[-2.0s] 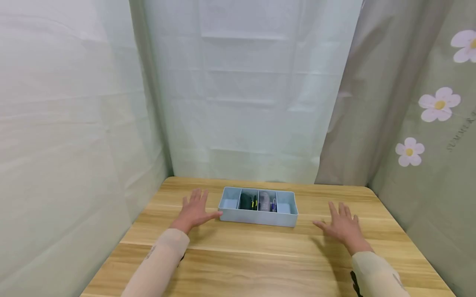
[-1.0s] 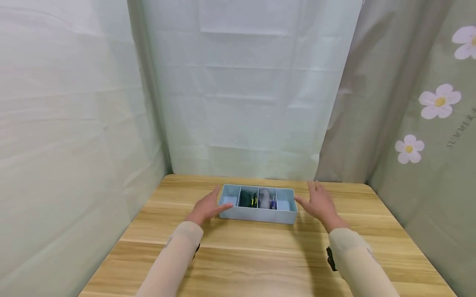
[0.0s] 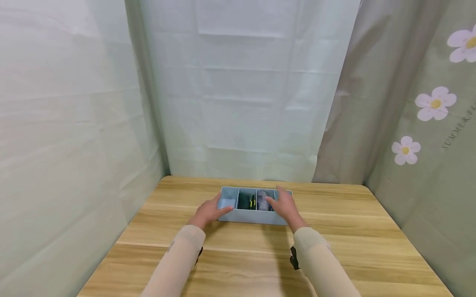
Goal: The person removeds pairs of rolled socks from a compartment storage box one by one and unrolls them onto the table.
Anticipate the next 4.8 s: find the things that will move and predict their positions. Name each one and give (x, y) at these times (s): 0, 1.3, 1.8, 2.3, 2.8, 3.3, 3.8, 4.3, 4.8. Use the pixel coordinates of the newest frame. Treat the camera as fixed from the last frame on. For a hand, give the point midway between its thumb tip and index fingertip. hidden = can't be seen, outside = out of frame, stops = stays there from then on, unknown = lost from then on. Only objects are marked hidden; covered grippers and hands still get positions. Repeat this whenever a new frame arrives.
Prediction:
right hand: (264, 192) (256, 197) (254, 198) (256, 195) (255, 208) (255, 207) (256, 208) (260, 197) (262, 191)

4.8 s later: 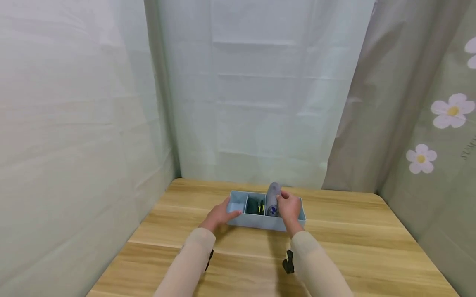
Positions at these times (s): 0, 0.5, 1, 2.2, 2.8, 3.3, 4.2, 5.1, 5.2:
gray pair of socks with blue label: (272, 199) (274, 197) (271, 191) (269, 216) (281, 228) (298, 243) (319, 262) stops
left hand: (227, 204) (244, 197) (259, 194) (259, 210) (270, 220) (282, 237) (302, 250) (295, 251) (295, 252)
right hand: (270, 194) (272, 191) (268, 187) (266, 195) (280, 219) (294, 235) (317, 251) stops

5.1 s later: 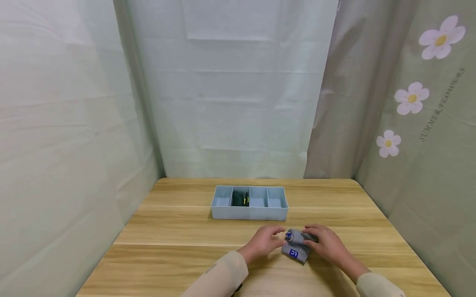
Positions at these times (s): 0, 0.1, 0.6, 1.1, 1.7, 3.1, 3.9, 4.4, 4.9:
left hand: (278, 237) (279, 239) (280, 251) (281, 258) (283, 254) (284, 249) stops
right hand: (295, 237) (296, 238) (295, 240) (295, 237) (294, 232) (295, 227) (293, 228) (294, 225) (296, 221)

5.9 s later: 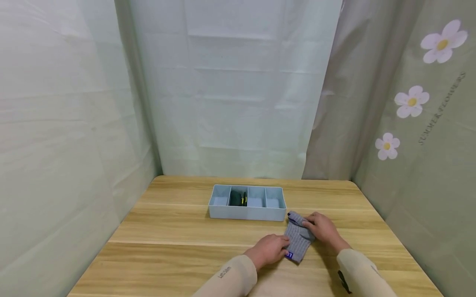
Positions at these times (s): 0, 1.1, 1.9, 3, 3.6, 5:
right hand: (295, 222) (298, 218) (295, 218) (298, 211) (297, 212) (300, 206)

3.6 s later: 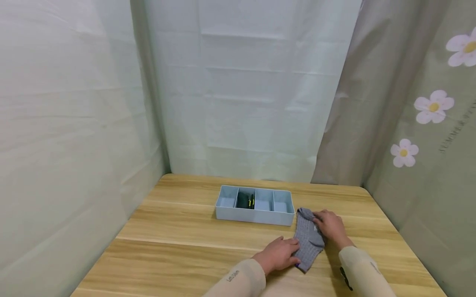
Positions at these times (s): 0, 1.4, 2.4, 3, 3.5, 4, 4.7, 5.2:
right hand: (305, 217) (309, 211) (302, 214) (312, 219) (302, 217) (308, 222) (318, 232) (326, 240)

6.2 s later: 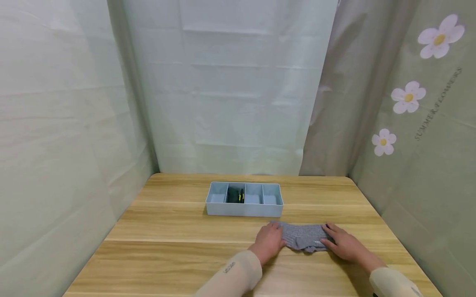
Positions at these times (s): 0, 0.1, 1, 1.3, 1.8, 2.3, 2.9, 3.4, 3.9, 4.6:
left hand: (276, 238) (276, 237) (279, 233) (279, 232) (290, 243) (289, 239) (286, 232) (289, 240) (282, 234) (281, 234)
right hand: (314, 235) (315, 236) (320, 245) (321, 247) (309, 247) (308, 251) (305, 255) (300, 243) (294, 241) (303, 231)

